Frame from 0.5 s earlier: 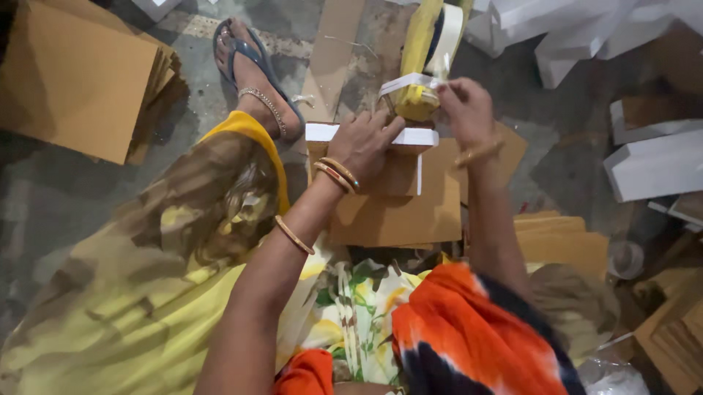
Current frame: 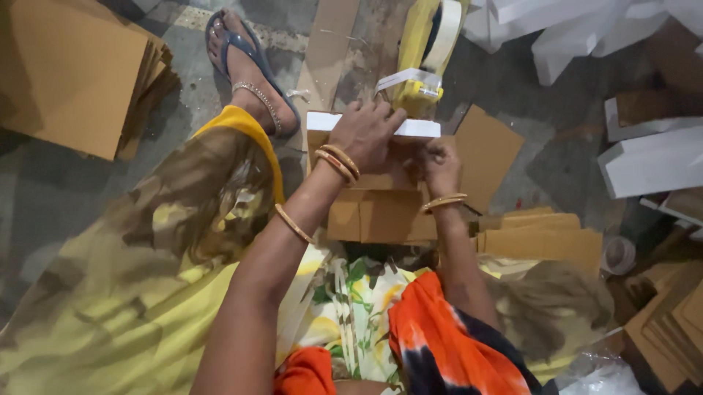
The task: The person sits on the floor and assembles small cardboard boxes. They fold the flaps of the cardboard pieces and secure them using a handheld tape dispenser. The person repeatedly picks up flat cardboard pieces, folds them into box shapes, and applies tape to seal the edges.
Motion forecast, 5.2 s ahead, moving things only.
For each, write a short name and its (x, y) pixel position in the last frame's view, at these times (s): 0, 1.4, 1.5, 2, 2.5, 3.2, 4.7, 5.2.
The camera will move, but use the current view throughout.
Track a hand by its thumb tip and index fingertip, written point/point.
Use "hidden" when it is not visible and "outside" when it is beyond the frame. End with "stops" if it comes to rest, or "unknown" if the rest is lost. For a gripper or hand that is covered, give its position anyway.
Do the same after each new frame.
folded white and brown cardboard box: (373, 149) (371, 154) (373, 155) (377, 173) (426, 170) (430, 169) (440, 167) (440, 192)
left hand: (385, 140)/(398, 116) (388, 138)/(400, 116) (389, 143)/(402, 121) (398, 173)/(412, 150) (381, 145)/(395, 126) (380, 139)/(392, 124) (391, 148)/(403, 118) (395, 175)/(394, 150)
right hand: (417, 151)/(423, 147) (418, 111)/(434, 71) (419, 117)/(437, 75) (430, 139)/(438, 114) (462, 176)/(470, 150) (443, 89)/(441, 91) (418, 107)/(435, 74) (412, 145)/(425, 103)

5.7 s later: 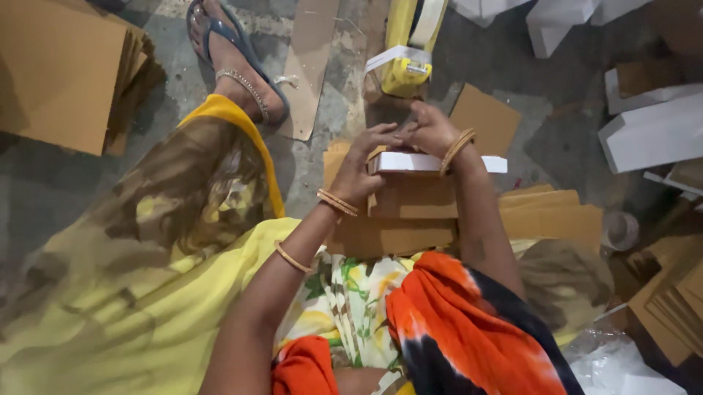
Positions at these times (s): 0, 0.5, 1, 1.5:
left hand: (389, 175)/(397, 145) (378, 175)/(389, 147) (386, 172)/(382, 140) (383, 190)/(379, 147)
right hand: (400, 138)/(394, 115) (398, 127)/(397, 108) (477, 179)/(485, 153) (422, 281)/(416, 197)

